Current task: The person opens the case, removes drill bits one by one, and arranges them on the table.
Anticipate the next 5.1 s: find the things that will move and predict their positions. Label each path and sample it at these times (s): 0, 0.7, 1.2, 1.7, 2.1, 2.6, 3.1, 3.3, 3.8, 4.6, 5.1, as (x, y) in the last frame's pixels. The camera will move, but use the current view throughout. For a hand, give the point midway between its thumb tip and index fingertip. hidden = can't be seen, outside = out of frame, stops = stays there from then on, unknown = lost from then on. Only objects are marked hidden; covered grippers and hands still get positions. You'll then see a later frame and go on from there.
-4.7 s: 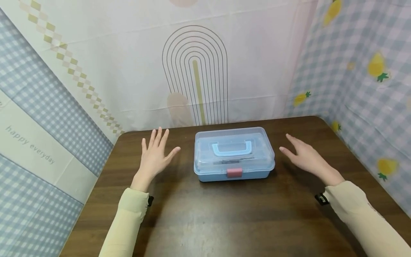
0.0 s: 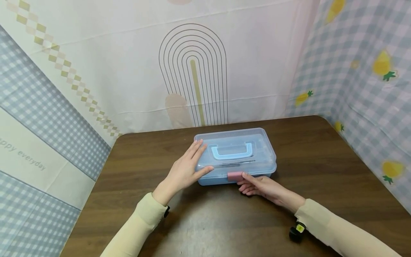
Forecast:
right hand: (243, 179) (242, 179) (242, 179) (242, 179) (240, 180) (244, 183) (243, 186) (242, 186) stops

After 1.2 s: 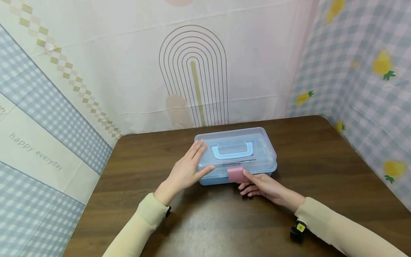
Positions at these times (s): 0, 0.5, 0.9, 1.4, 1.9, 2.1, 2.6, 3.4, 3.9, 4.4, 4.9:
right hand: (243, 179) (243, 180) (241, 181) (244, 183) (244, 186) (243, 187) stops

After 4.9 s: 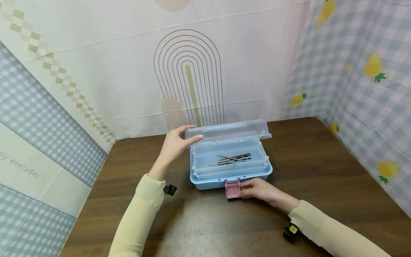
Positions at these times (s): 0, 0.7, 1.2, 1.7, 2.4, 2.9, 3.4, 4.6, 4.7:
left hand: (200, 131) (198, 118) (198, 113) (196, 109) (190, 104) (187, 105) (187, 108) (191, 120) (191, 120)

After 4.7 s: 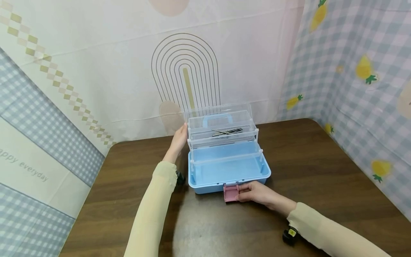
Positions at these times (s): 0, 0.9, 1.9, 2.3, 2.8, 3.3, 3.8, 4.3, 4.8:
left hand: (189, 122) (193, 131) (193, 133) stops
right hand: (236, 196) (235, 197) (235, 196) (236, 197) (242, 195) (268, 183) (269, 159) (262, 162) (261, 164)

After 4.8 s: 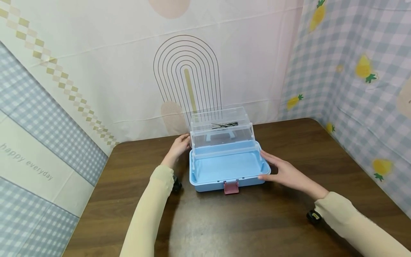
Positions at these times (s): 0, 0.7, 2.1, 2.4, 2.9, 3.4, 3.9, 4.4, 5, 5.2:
left hand: (192, 135) (182, 122) (208, 105) (214, 106) (220, 116) (222, 122) (222, 124) stops

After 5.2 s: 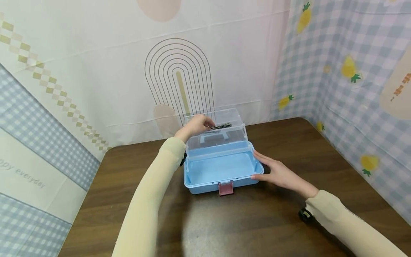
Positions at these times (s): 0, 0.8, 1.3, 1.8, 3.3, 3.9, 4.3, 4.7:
thin metal drill bit: (217, 126) (217, 123) (209, 121) (199, 121) (170, 129) (170, 141) (171, 148) (173, 153)
left hand: (214, 127) (214, 123) (206, 121) (195, 122) (166, 130) (167, 142) (169, 149) (170, 154)

